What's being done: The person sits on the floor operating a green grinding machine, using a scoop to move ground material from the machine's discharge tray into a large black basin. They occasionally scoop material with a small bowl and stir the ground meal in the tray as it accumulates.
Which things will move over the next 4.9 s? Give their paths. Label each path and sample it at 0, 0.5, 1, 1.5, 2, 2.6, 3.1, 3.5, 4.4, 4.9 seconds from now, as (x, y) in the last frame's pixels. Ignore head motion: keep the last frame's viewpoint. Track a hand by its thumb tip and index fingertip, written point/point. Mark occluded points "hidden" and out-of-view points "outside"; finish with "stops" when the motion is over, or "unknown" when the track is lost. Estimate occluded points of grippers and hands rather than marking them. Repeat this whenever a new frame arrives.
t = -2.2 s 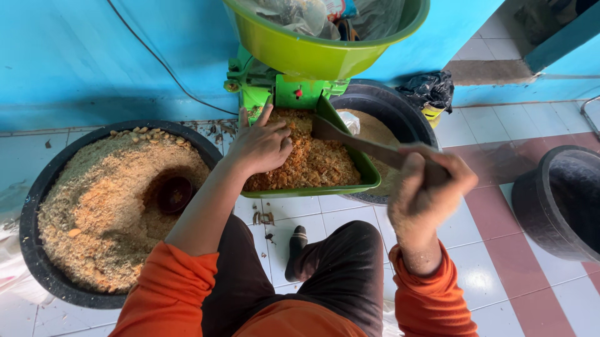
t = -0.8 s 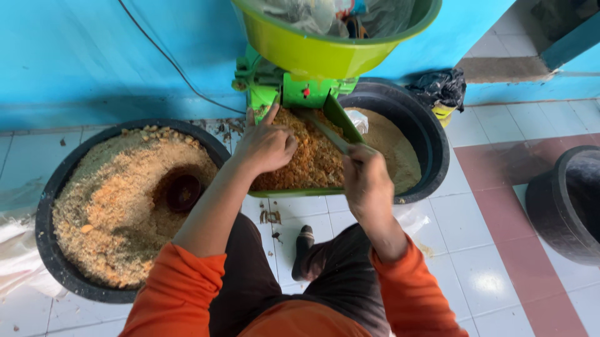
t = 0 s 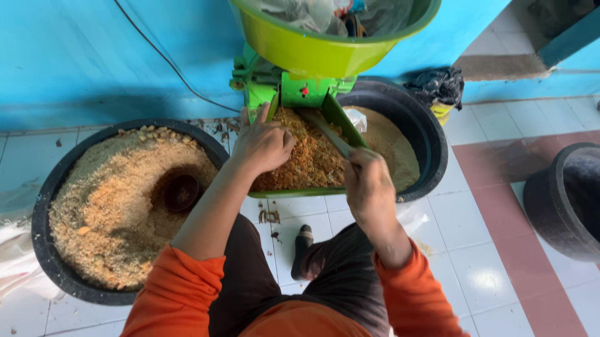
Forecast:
long wooden spatula: (335, 139) (330, 142) (392, 155) (353, 143) (349, 143) (336, 140) (394, 152) (373, 158) (334, 141) (387, 151)
left hand: (290, 135)/(279, 145) (291, 136)/(269, 155) (289, 138)/(276, 150) (288, 141)/(281, 145) (289, 141)/(284, 141) (287, 143)/(283, 140) (292, 144)/(289, 144) (296, 109)/(292, 117) (264, 143)/(272, 141) (281, 118)/(282, 127)
right hand: (348, 162)/(360, 161) (342, 162)/(352, 159) (421, 168)/(440, 169) (380, 160)/(395, 160) (361, 159)/(371, 158) (355, 157)/(365, 156) (430, 167)/(449, 171) (401, 173)/(412, 169) (350, 158)/(358, 154) (433, 170)/(449, 170)

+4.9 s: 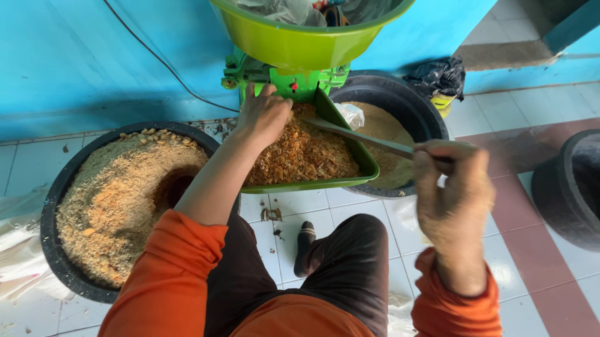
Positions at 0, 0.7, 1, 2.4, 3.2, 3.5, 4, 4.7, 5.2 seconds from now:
long wooden spatula: (373, 141) (321, 136) (319, 134) (315, 133) (338, 136) (325, 131) (364, 148) (348, 132) (380, 140)
left hand: (274, 115)/(275, 124) (268, 144)/(263, 135) (269, 146)/(265, 138) (275, 147)/(272, 143) (277, 147)/(274, 142) (275, 147)/(270, 146) (280, 147)/(270, 144) (286, 149)/(284, 135) (290, 158)/(287, 146)
right hand: (419, 159)/(435, 158) (339, 145)/(349, 143) (333, 149)/(342, 146) (329, 151)/(336, 152) (364, 157)/(372, 154) (336, 151)/(337, 144) (392, 166)/(396, 159) (381, 156)/(383, 148) (435, 158)/(428, 146)

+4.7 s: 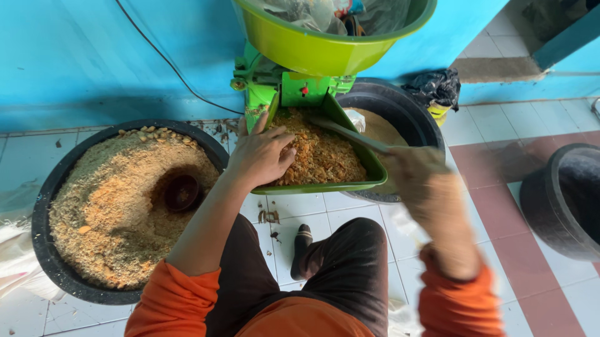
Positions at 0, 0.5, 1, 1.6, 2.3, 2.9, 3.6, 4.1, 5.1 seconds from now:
long wooden spatula: (358, 138) (394, 146) (353, 142) (343, 143) (341, 136) (406, 162) (344, 133) (338, 133) (344, 144)
left hand: (293, 152)/(291, 138) (297, 161)/(294, 149) (297, 158)/(292, 147) (296, 157)/(291, 147) (295, 158)/(290, 147) (310, 159)/(300, 149) (283, 148)/(274, 146) (284, 148)/(276, 146) (285, 148)/(277, 150)
right hand: (391, 162)/(392, 154) (447, 165)/(441, 153) (376, 162)/(377, 158) (367, 172)/(365, 164) (367, 165)/(362, 152) (442, 171)/(449, 164) (365, 157)/(367, 149) (356, 156)/(360, 150) (372, 170)/(371, 160)

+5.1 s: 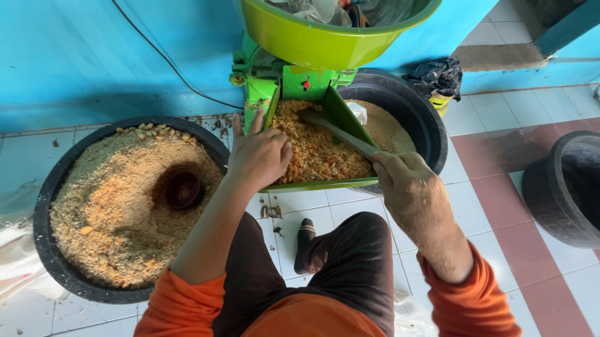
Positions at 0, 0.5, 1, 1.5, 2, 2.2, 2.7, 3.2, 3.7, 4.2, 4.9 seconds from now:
long wooden spatula: (350, 139) (329, 136) (360, 139) (350, 142) (383, 133) (416, 143) (417, 155) (344, 128) (388, 146) (352, 136) (336, 131)
left hand: (287, 144)/(279, 146) (288, 143)/(272, 152) (289, 141)/(275, 153) (290, 141)/(282, 135) (321, 171)/(322, 152) (342, 178)/(353, 164) (309, 145)/(309, 134) (292, 151)/(289, 148) (295, 134)/(294, 135) (286, 122)/(292, 120) (284, 135)/(279, 126)
right hand: (379, 166)/(378, 155) (349, 160)/(348, 151) (389, 167)/(390, 159) (378, 167)/(380, 159) (436, 156)/(436, 146) (456, 153)/(456, 142) (451, 165)/(452, 159) (361, 153)/(365, 147) (435, 176)/(440, 169) (377, 153)/(380, 148) (359, 152)/(363, 147)

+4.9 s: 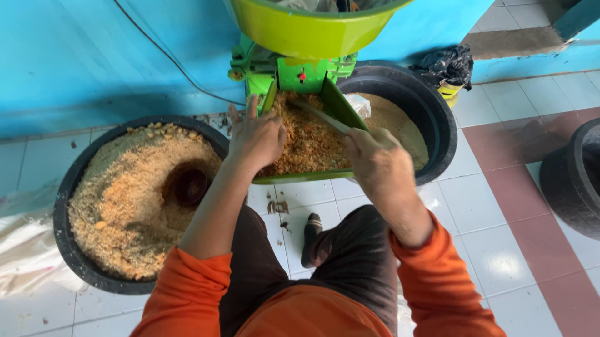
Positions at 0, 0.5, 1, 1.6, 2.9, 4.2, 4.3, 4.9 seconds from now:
long wooden spatula: (330, 121) (354, 126) (345, 139) (331, 119) (332, 120) (319, 117) (325, 123) (344, 122)
left hand: (283, 128)/(279, 120) (288, 127)/(278, 140) (275, 146)/(272, 145) (275, 148)/(270, 148) (277, 145)/(264, 160) (278, 148)/(271, 141) (282, 141)/(274, 131) (292, 121)/(288, 122)
right hand: (353, 142)/(357, 136) (379, 150)/(381, 144) (376, 163)/(379, 157) (342, 140)/(345, 137) (346, 136)/(346, 132) (336, 139)/(347, 141) (341, 141)/(349, 143) (364, 142)/(371, 141)

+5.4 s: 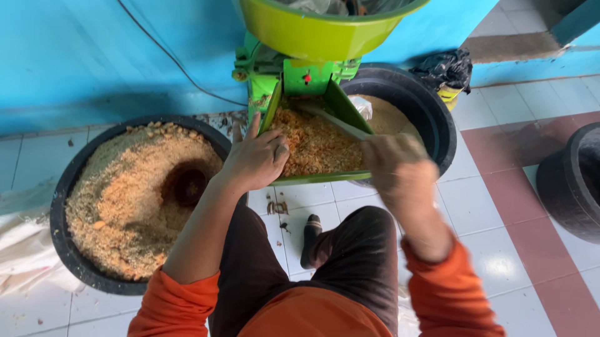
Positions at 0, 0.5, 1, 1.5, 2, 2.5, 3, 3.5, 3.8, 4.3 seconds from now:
long wooden spatula: (342, 125) (328, 137) (323, 124) (432, 151) (388, 144) (357, 134) (353, 130) (355, 132) (362, 137) (340, 122)
left hand: (284, 148)/(282, 139) (283, 149)/(281, 139) (280, 152)/(276, 147) (321, 175)/(337, 168) (299, 142)/(294, 131) (300, 155)/(291, 139) (299, 160)/(293, 146) stops
right hand: (366, 146)/(369, 142) (342, 149)/(350, 151) (333, 145)/(335, 142) (483, 163)/(485, 153) (429, 168)/(431, 156) (376, 151)/(385, 151) (373, 149)/(383, 152) (373, 144)/(382, 150) (378, 144)/(389, 150) (362, 145)/(371, 145)

